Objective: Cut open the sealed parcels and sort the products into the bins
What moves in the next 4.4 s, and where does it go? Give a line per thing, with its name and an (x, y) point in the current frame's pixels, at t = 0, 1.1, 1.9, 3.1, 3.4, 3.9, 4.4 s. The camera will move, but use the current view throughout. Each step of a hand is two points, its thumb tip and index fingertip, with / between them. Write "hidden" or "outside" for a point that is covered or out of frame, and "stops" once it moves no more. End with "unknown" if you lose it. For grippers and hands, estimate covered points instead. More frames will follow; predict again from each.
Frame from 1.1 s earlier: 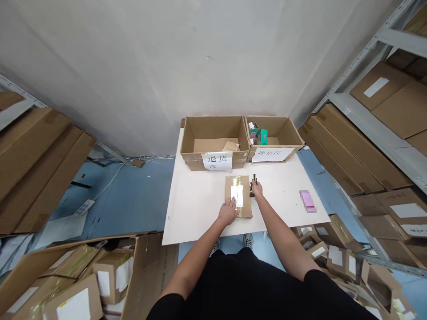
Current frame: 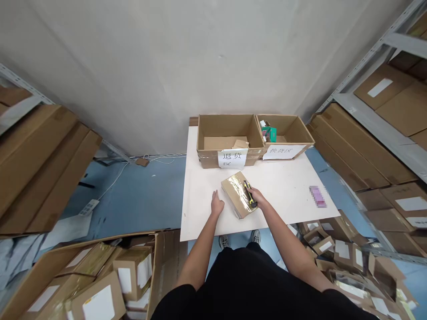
larger taped cardboard parcel: (239, 194) (239, 195) (249, 188) (251, 187) (251, 186) (252, 182) (253, 186)
yellow and black utility knife: (249, 192) hidden (266, 185) (275, 194) (280, 205) (270, 188) hidden
left hand: (225, 201)/(219, 190) (239, 206)/(233, 187) (257, 199)/(245, 191) (258, 195)/(248, 186) (258, 195)/(249, 186) (249, 185)/(241, 178) (247, 194)/(257, 188)
right hand: (245, 188)/(246, 190) (234, 190)/(238, 189) (261, 191)/(267, 186) (272, 189)/(273, 191) (275, 196)/(278, 199) (265, 183)/(270, 184) unknown

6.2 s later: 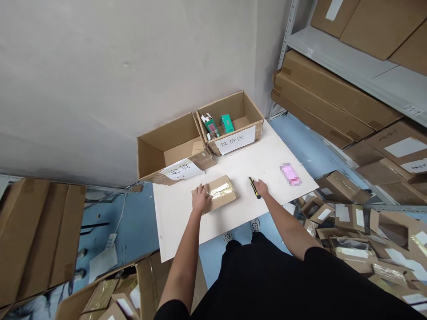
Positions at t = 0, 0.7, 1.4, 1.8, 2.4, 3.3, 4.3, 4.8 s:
larger taped cardboard parcel: (216, 193) (208, 200) (209, 202) (211, 209) (210, 202) (211, 203) (201, 206) (177, 214)
green product carton: hidden hidden hidden (213, 219) (215, 212) (203, 212) (181, 211) (211, 197)
white plastic padding: hidden hidden (202, 205) (199, 215) (197, 209) (165, 222) stops
left hand: (212, 196)/(207, 185) (196, 204)/(192, 206) (196, 220)/(200, 217) (202, 228)/(202, 219) (199, 200)/(201, 185) (198, 201)/(201, 188) (185, 217)/(180, 205) (153, 220)/(148, 214)
right hand: (255, 181)/(257, 183) (211, 189)/(220, 178) (218, 193)/(223, 178) unknown

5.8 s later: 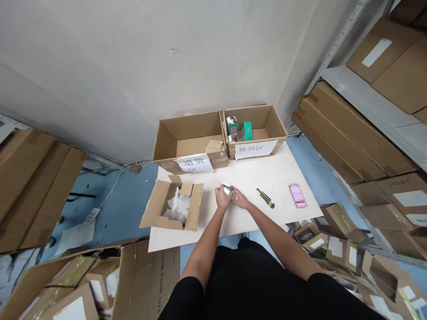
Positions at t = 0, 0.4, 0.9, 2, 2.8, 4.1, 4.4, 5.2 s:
green product carton: (228, 190) (231, 192) (230, 193) (231, 194) (232, 197) (231, 208) stops
light blue bottle: hidden hidden (230, 192) (232, 192) (233, 188) (229, 172) (230, 170) (233, 176)
left hand: (231, 191)/(224, 184) (228, 195)/(230, 196) (232, 197)/(230, 191) (232, 202)/(231, 185) (234, 205)/(229, 184) (235, 172)/(218, 141) (234, 168)/(219, 141) (234, 169)/(231, 146)
right hand: (231, 200)/(231, 186) (231, 192)/(230, 185) (234, 184)/(231, 184) (232, 202)/(235, 193) (233, 190)/(235, 180) unknown

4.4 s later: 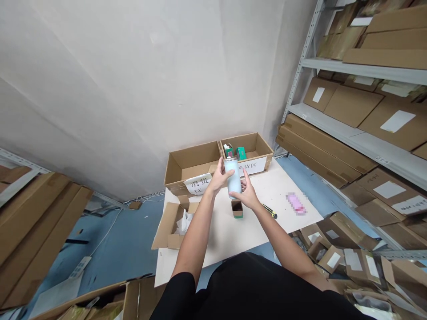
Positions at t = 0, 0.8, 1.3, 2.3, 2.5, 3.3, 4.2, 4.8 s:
larger taped cardboard parcel: (177, 225) (177, 225) (177, 225) (177, 225) (177, 225) (177, 225) (177, 225) (187, 227)
green product carton: (238, 209) (238, 209) (236, 212) (236, 210) (236, 208) (241, 187) (235, 154) hidden
light blue bottle: (233, 175) (236, 182) (234, 199) (235, 209) (236, 207) hidden hidden hidden
left hand: (235, 170)/(222, 156) (236, 174)/(231, 158) (235, 194)/(238, 188) (233, 208)/(236, 198) (232, 209)/(234, 200) (239, 191)/(241, 184) (226, 165)/(224, 155) (180, 235)/(181, 236)
right hand: (230, 193)/(244, 170) (234, 196)/(244, 175) (242, 216)/(239, 212) (237, 220)/(239, 217) (239, 213)/(243, 211) (242, 190)/(242, 184) (237, 162)/(237, 153) (190, 229)/(189, 220)

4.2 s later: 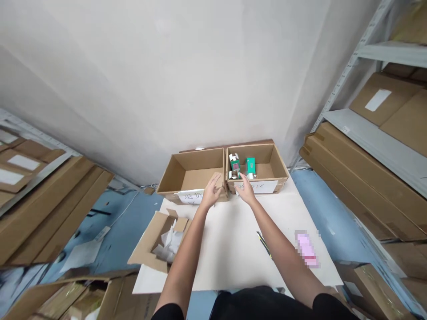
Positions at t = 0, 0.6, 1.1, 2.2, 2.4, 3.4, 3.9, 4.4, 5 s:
larger taped cardboard parcel: (163, 241) (168, 247) (177, 248) hidden hidden hidden hidden hidden hidden
small taped cardboard parcel: hidden hidden hidden hidden hidden outside outside outside (210, 264)
left hand: (220, 188)/(220, 175) (160, 254)/(162, 254) (163, 274)/(165, 271) outside outside outside outside outside unknown
right hand: (235, 185)/(238, 173) (170, 251)/(172, 239) (179, 276)/(177, 273) unknown

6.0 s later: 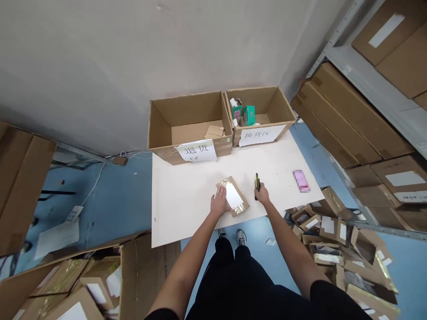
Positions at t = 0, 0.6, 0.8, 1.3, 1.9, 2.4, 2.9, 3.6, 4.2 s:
yellow and black utility knife: (257, 186) (231, 188) (233, 194) (242, 207) (259, 190) (267, 199) (269, 207) (261, 179) (260, 178)
small taped cardboard parcel: (233, 196) (228, 196) (228, 195) (232, 195) (243, 195) (246, 194) (246, 194) (245, 191) (242, 187)
left hand: (231, 209)/(227, 187) (233, 209)/(228, 187) (232, 209)/(229, 187) (231, 207)/(227, 186) (251, 201)/(237, 191) (252, 201)/(242, 189) (251, 201)/(242, 189) (236, 195)/(229, 187) (243, 203)/(243, 187)
right hand: (256, 187)/(255, 182) (233, 194)/(229, 184) (234, 197)/(230, 187) (246, 216)/(239, 205) (256, 195)/(260, 185) (266, 197)/(264, 196) (265, 203)/(265, 206) (251, 183)/(259, 180) (252, 185)/(260, 178)

